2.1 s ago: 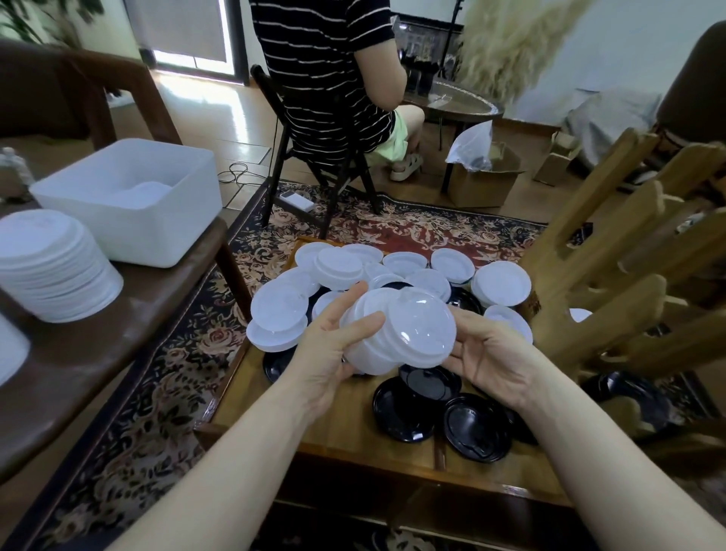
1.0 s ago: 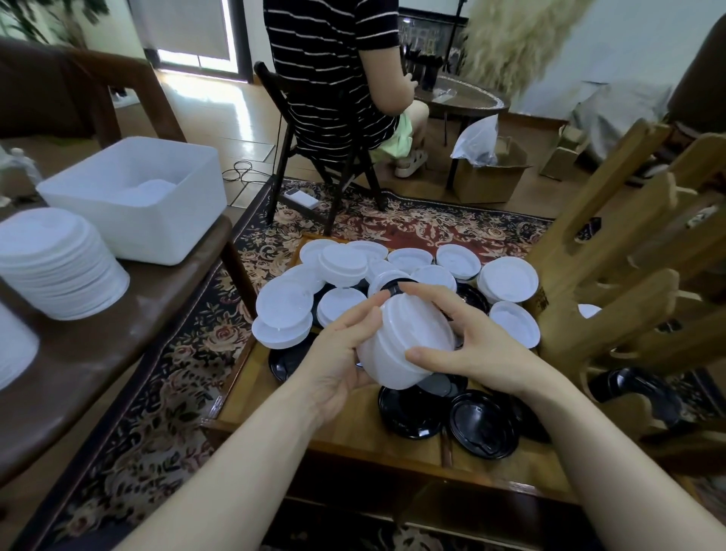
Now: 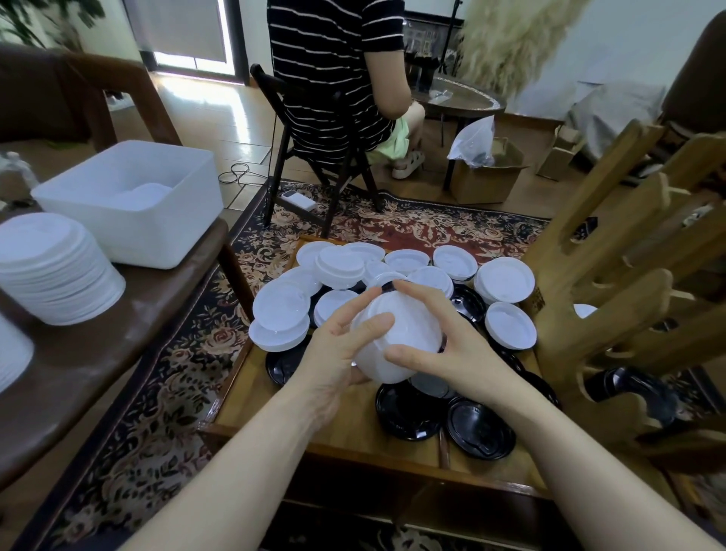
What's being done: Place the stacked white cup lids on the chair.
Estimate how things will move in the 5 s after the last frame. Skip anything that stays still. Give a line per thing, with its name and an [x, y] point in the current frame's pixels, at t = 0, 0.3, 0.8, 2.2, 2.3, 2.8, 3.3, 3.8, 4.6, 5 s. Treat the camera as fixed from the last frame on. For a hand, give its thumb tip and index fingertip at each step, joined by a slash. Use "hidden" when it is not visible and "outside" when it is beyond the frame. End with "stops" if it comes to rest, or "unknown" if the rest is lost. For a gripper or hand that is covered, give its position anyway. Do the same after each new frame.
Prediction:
white cup lid: [510, 325] [510, 325] [501, 319] [422, 311] [422, 308] [413, 317] [411, 321] hidden hidden hidden
left hand: [395, 316]/[386, 287] [403, 323]/[398, 289] [399, 339]/[384, 285] [397, 324]/[385, 288] [399, 325]/[387, 288] [385, 304]/[384, 286] [382, 306]/[383, 287] [382, 305]/[381, 286] [397, 318]/[387, 291] [390, 319]/[386, 289]
right hand: [383, 353]/[393, 282] [398, 361]/[404, 282] [486, 342]/[487, 324] [403, 344]/[428, 282] [401, 337]/[430, 274] [401, 356]/[410, 282] [396, 360]/[411, 287] [385, 359]/[412, 296] [388, 364]/[403, 288] [388, 360]/[398, 292]

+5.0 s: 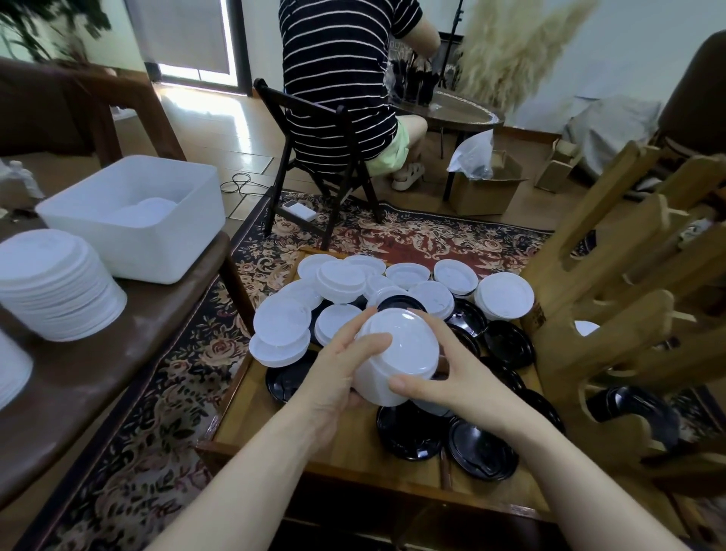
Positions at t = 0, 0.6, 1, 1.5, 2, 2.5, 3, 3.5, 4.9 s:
stack of white cup lids: [395, 354] [385, 329] [392, 313] [396, 322] [388, 330] [391, 343] [389, 345] [398, 357] [398, 343]
few nested white cup lids: [506, 295] [506, 295] [501, 289] [492, 310] [487, 292] [439, 333] [425, 338] [422, 333] hidden
left hand: [393, 339]/[388, 307] [380, 319]/[374, 286] [385, 306]/[376, 276] [388, 311]/[379, 283] [389, 323]/[372, 287] [398, 321]/[390, 296] [409, 325]/[382, 296] [397, 322]/[390, 309] [398, 314]/[389, 304]
right hand: [391, 380]/[400, 310] [497, 309]/[496, 284] [514, 316]/[511, 314] [495, 320]/[500, 326] [507, 299]/[510, 308] [451, 310]/[440, 317] [399, 327]/[413, 292] [413, 386]/[392, 312] [391, 369]/[415, 305]

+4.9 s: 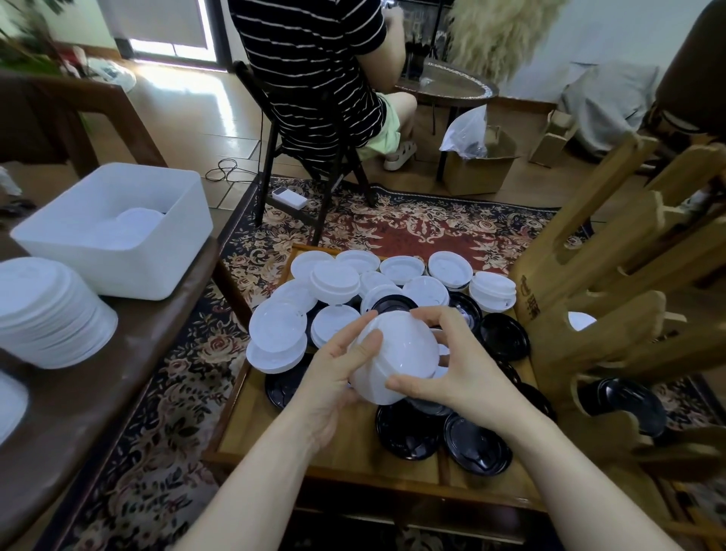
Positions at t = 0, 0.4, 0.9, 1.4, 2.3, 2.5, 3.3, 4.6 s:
stack of white cup lids: [394, 356] [366, 333] [369, 335] [375, 344] [389, 365] [393, 369] [393, 364] [353, 330]
white cup lid: [433, 392] [433, 392] [433, 358] [453, 321] [412, 349] [413, 354] hidden hidden
left hand: [393, 328]/[384, 313] [367, 321]/[348, 291] [362, 319]/[349, 291] [376, 321]/[360, 295] [389, 325]/[379, 312] [378, 325]/[383, 318] [389, 340]/[386, 318] [338, 310]/[338, 290]
right hand: [388, 383]/[410, 316] [440, 373]/[448, 306] [428, 380]/[425, 342] [483, 300]/[467, 297] [403, 373]/[402, 308] [419, 393]/[389, 321] [383, 395]/[378, 318] [414, 315]/[415, 273]

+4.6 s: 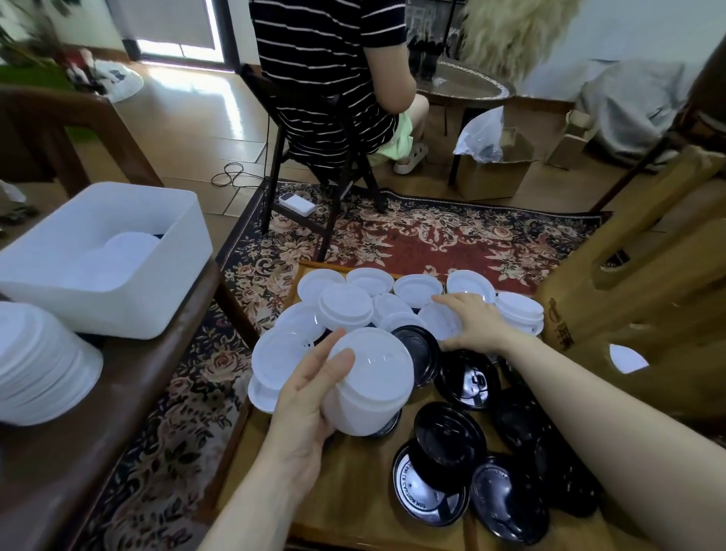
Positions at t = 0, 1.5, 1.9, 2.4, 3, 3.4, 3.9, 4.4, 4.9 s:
stack of white cup lids: [369, 379] [412, 425] [409, 398] [411, 393] [397, 385] [400, 388] [395, 400] [407, 411] [411, 402]
white cup lid: [440, 320] [433, 413] [417, 386] hidden hidden hidden hidden hidden hidden
white cup lid: [471, 286] [471, 286] [471, 286] [471, 286] [470, 293] [496, 288] [425, 359] [434, 384] [427, 383]
left hand: [352, 359]/[351, 328] [408, 393]/[406, 363] [396, 386]/[396, 340] [399, 397]/[391, 339] [382, 380]/[377, 335] [400, 377]/[379, 334] [384, 380]/[371, 335] [409, 394]/[393, 344] [396, 387]/[387, 346]
right hand: [432, 344]/[433, 295] [404, 446]/[386, 372] [413, 446]/[416, 333] [469, 325]/[463, 301] [487, 307]/[483, 306] [515, 296]/[511, 295] [441, 402]/[468, 324] [430, 431]/[444, 318] [399, 413]/[436, 331]

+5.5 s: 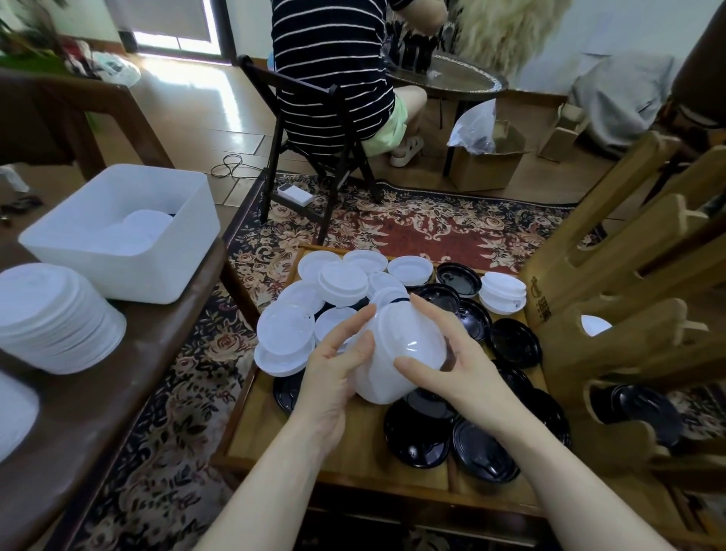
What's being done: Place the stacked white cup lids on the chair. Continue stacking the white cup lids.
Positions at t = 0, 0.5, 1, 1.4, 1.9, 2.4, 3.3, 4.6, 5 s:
stack of white cup lids: [397, 351] [391, 340] [354, 334] [163, 369] [104, 424] [209, 434] [261, 418] [263, 389] [263, 389]
short stack of white cup lids: [343, 283] [343, 283] [343, 283] [343, 283] [343, 283] [343, 283] [343, 283] [329, 286] [262, 283]
left hand: [378, 335]/[382, 308] [378, 332]/[373, 300] [331, 299]/[331, 275] [144, 311]/[170, 258] [107, 388]/[111, 329] [216, 401]/[214, 374] [268, 388]/[248, 354] [299, 261]/[313, 269] [257, 277]/[255, 272]
right hand: [394, 361]/[407, 297] [420, 333]/[418, 290] [402, 317]/[389, 283] [267, 313]/[266, 277] [198, 354]/[210, 333] [249, 405]/[261, 387] [309, 394]/[319, 372] [335, 316]/[313, 233] [325, 319]/[309, 258]

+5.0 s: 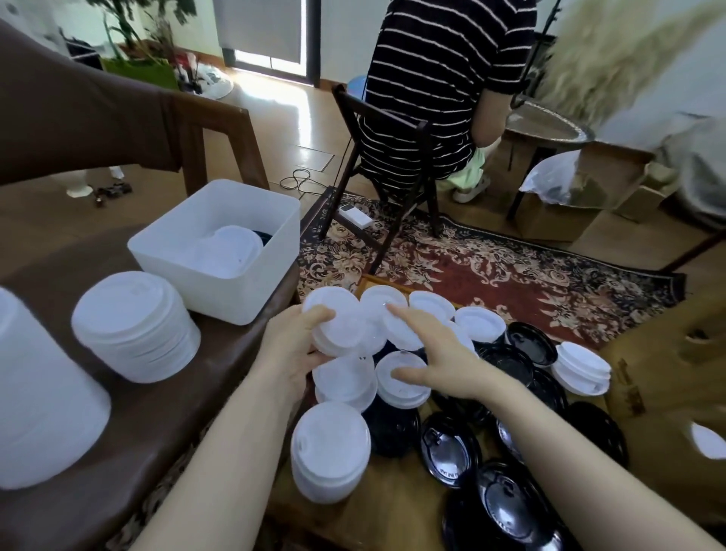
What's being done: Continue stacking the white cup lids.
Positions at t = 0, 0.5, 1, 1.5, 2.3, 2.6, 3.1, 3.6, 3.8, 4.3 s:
short stack of white cup lids: [335, 319] [316, 312] [393, 338] [425, 363] [455, 361] [457, 357] [448, 349] [339, 309] [335, 308] [344, 307]
white cup lid: [344, 376] [344, 376] [440, 350] [467, 349] [475, 360] [474, 357] hidden hidden hidden hidden
left hand: [333, 314]/[332, 309] [314, 302]/[309, 294] [402, 327]/[398, 331] [425, 346]/[434, 336] [426, 338]/[450, 335] [425, 337]/[457, 336] [440, 340]/[447, 333] [324, 292]/[316, 270] [322, 291]/[318, 271] [328, 292]/[323, 272]
right hand: [393, 370]/[387, 302] [356, 346]/[357, 338] [458, 330]/[477, 342] [450, 385]/[457, 362] [462, 380]/[462, 337] [455, 376]/[469, 319] [439, 382]/[457, 322] [383, 395]/[368, 371] [370, 410]/[364, 405] [362, 410]/[361, 410]

